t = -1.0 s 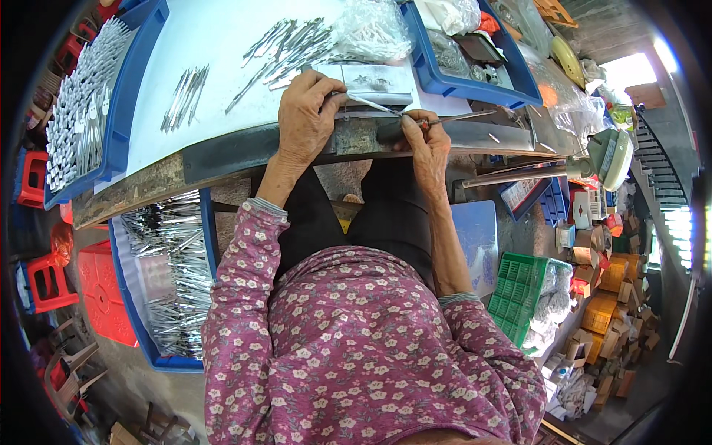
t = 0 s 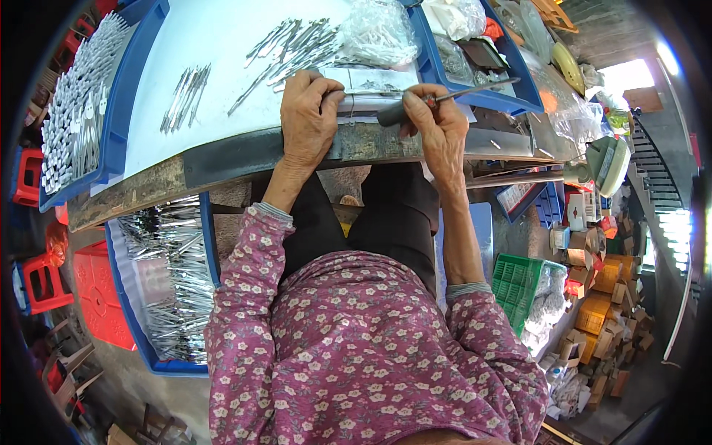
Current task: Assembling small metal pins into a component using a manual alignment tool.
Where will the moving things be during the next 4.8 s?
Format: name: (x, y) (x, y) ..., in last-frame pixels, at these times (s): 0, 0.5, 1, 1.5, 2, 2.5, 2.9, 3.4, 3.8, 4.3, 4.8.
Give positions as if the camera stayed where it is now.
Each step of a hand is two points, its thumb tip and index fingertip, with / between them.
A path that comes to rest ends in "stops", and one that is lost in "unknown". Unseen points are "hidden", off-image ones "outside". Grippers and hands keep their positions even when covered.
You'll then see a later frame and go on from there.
black-handled metal alignment tool: (434, 101) (418, 60) (435, 80) (431, 101) (430, 103) (408, 120) (407, 124) (409, 127) (408, 125) (413, 118) (416, 112)
single slim metal component: (369, 93) (367, 93) (359, 95) (210, 71) hidden hidden hidden hidden hidden hidden hidden
small bunch of slim metal components: (186, 98) (186, 98) (186, 98) (186, 98) (186, 98) (190, 90) (194, 88) (198, 82) (170, 77) (150, 111) (134, 272)
left hand: (339, 95)/(338, 91) (342, 96)/(340, 91) (340, 92)/(339, 91) (197, 93)/(194, 94) (183, 111)/(169, 105) (198, 99)/(187, 87) (207, 92)/(188, 79) (205, 95)/(189, 87) (187, 87)/(166, 81) (176, 96)/(168, 97) (143, 266)/(137, 258)
right hand: (408, 97)/(405, 95) (389, 61)/(396, 56) (420, 74)/(422, 70) (415, 92)/(415, 91) (411, 96)/(411, 95) (388, 118)/(389, 113) (395, 121)/(395, 113) (393, 124)/(393, 116) (397, 121)/(397, 115) (401, 112)/(399, 108) (404, 105)/(401, 101)

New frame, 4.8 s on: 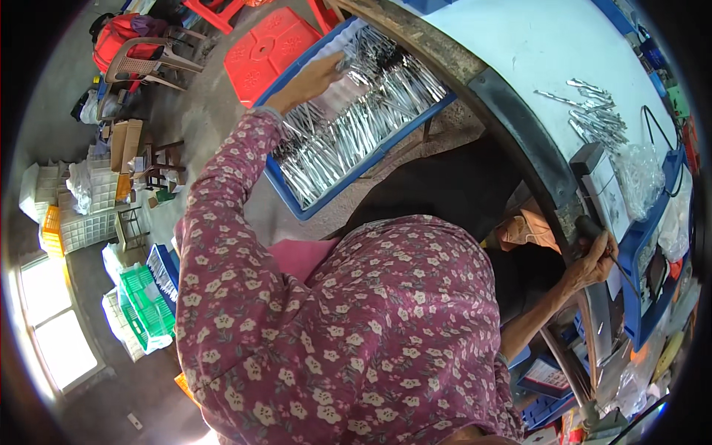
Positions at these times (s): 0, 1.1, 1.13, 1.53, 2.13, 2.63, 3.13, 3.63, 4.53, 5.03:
left hand: (342, 73)/(346, 64) (316, 110)/(333, 94) (316, 110)/(333, 95) (313, 109)/(329, 93) (307, 123)/(317, 119) (309, 116)/(311, 112) (294, 116)/(303, 109) (306, 145)/(310, 134) (293, 123)/(280, 113) (287, 116)/(283, 107)
right hand: (605, 234)/(605, 230) (611, 237)/(608, 234) (611, 237)/(609, 234) (611, 238)/(609, 234) (614, 239)/(610, 236) stops

